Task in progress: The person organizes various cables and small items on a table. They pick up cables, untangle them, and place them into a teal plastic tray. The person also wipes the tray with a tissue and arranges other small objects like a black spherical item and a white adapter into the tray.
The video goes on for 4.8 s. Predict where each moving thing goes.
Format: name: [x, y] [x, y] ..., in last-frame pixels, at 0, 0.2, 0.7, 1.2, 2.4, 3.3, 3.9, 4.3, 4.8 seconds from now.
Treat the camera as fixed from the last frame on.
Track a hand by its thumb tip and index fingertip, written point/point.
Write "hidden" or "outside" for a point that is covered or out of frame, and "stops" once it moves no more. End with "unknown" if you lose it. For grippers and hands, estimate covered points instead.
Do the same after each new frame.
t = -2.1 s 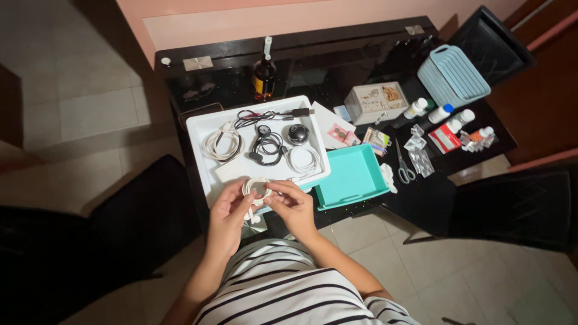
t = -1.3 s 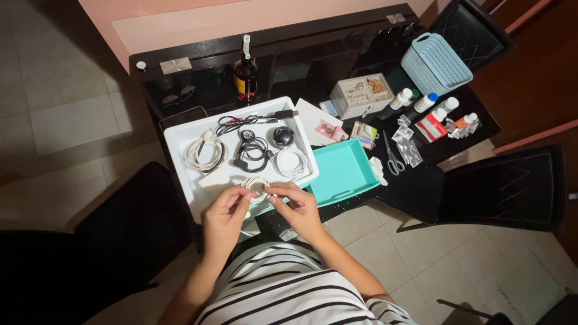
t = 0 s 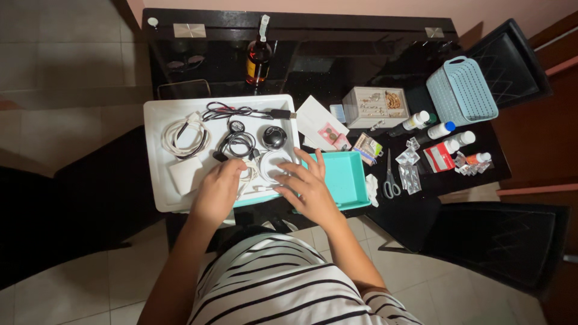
coiled white earphones: [247, 172] [248, 168] [249, 167] [264, 173] [264, 173] [264, 173] [264, 173] hidden hidden
teal plastic tray: [340, 181] [340, 181] [340, 181] [340, 181] [351, 198] outside outside outside outside
crumpled white tissue: [371, 189] [371, 189] [371, 189] [371, 189] [404, 187] outside outside outside outside
left hand: [237, 172]/[240, 167] [240, 166]/[242, 160] [242, 166]/[242, 161] [299, 223]/[299, 218] [328, 226]/[311, 207] outside outside outside outside
right hand: [277, 192]/[276, 182] [275, 196]/[274, 189] [251, 212]/[244, 193] [303, 235]/[299, 227] [401, 191]/[406, 183] outside outside outside outside

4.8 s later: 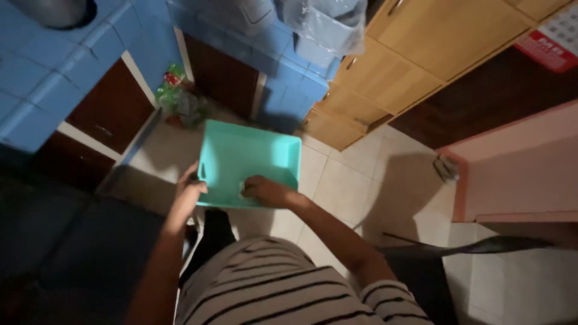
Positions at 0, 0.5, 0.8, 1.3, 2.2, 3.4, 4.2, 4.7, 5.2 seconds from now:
teal plastic tray: [249, 165] [200, 124] [219, 73] [282, 21] outside outside outside outside outside
crumpled white tissue: [243, 189] [194, 129] [206, 75] [263, 13] outside hidden hidden hidden hidden
left hand: [202, 189]/[201, 163] [154, 142]/[146, 125] [192, 107]/[176, 91] [252, 35]/[246, 28] outside outside outside [320, 7]/outside [317, 2]/outside
right hand: [253, 196]/[241, 194] [211, 160]/[199, 149] [217, 124]/[210, 109] [260, 52]/[261, 49] [322, 16]/[324, 3] [287, 31]/[288, 22] [319, 27]/[323, 16] [314, 46]/[316, 32] [306, 46]/[310, 32]

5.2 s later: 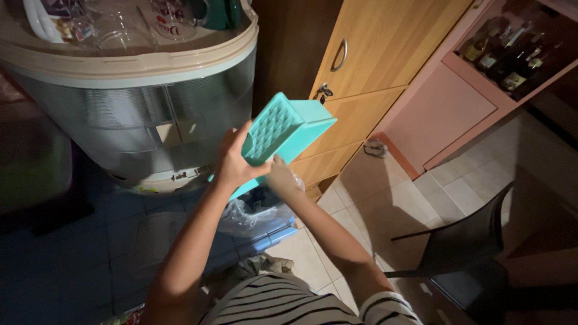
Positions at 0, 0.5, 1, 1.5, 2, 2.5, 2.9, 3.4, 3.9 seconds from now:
teal plastic tray: [277, 140] [274, 133] [265, 125] [254, 136] [259, 142] [240, 125] [253, 132] [262, 129] [268, 138]
crumpled white tissue: hidden [261, 171] [272, 165] [259, 95] [227, 94] [264, 110] [266, 134] [260, 154] [243, 183]
left hand: [269, 160]/[250, 122] [261, 153]/[236, 119] [248, 143]/[221, 112] [223, 135]/[211, 118] [226, 133]/[217, 117] [213, 123]/[196, 97] [235, 139]/[210, 107] [243, 145]/[217, 112] [241, 150]/[220, 121]
right hand: [263, 175]/[258, 161] [258, 173]/[256, 163] [272, 174]/[268, 165] [262, 109]/[261, 91] [223, 115]/[222, 96] [262, 129]/[264, 127] [277, 145]/[269, 137] [264, 167]/[257, 158] [249, 190]/[238, 181]

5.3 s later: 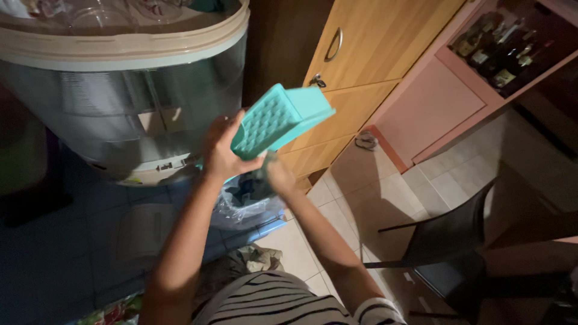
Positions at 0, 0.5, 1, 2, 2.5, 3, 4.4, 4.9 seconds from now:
teal plastic tray: [273, 126] [253, 131] [339, 178] outside outside outside outside outside
crumpled white tissue: [269, 160] [301, 174] [365, 244] outside outside outside outside outside
left hand: [262, 150]/[245, 110] [229, 144]/[203, 124] [296, 191]/[295, 173] outside outside outside outside outside
right hand: [265, 165]/[261, 152] [300, 176]/[300, 167] [364, 250]/[371, 238] outside outside outside outside outside

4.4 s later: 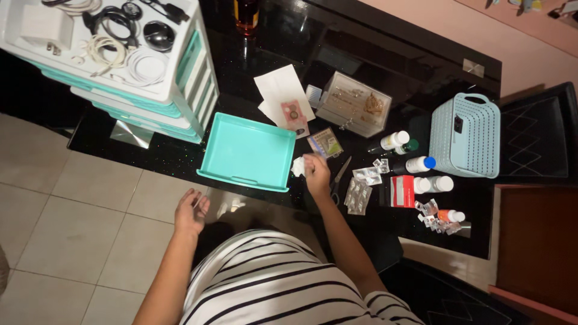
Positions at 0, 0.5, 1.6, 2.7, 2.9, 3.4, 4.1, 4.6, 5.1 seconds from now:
crumpled white tissue: [300, 167] [311, 161] stops
thin black USB cable: [158, 6] [158, 6] [158, 6] outside outside [249, 94] [221, 149] [220, 148] [225, 153]
left hand: [195, 192]/[194, 186] [218, 184]/[215, 178] [188, 159]/[195, 154] outside outside [104, 165]/[118, 157] [191, 187]/[197, 181] [191, 190]/[200, 180] [164, 166]/[177, 154]
right hand: [306, 165]/[305, 157] [284, 175]/[288, 176] [249, 175]/[253, 163] [161, 5]/outside outside [235, 106]/[238, 107] [217, 151]/[218, 157] [209, 165]/[222, 159] [231, 126]/[237, 125]

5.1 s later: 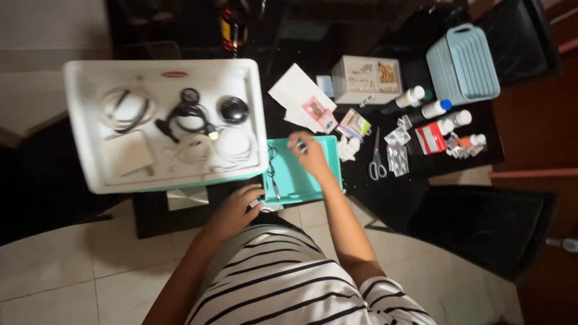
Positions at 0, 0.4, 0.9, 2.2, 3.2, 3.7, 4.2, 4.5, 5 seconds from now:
white adapter with coiled cable: [128, 132] [128, 132] [115, 110] [334, 159] [325, 162] [323, 162] stops
coiled white cable: [232, 145] [232, 145] [232, 145] [232, 145] [232, 145] [232, 145] [232, 145] [231, 140] [321, 147]
left hand: [261, 207]/[262, 192] [174, 192]/[173, 173] [117, 167]/[99, 143] [278, 224]/[286, 218] [282, 211]/[296, 201] [242, 193]/[243, 186] [157, 177]/[155, 168] [168, 182]/[168, 173] [240, 223]/[246, 219]
right hand: [290, 144]/[292, 141] [212, 109]/[211, 97] [141, 157]/[113, 106] [323, 184]/[327, 162] [329, 186]/[318, 162] [282, 144]/[279, 135] [238, 128]/[244, 125] [241, 136]/[246, 125] [331, 144]/[335, 135]

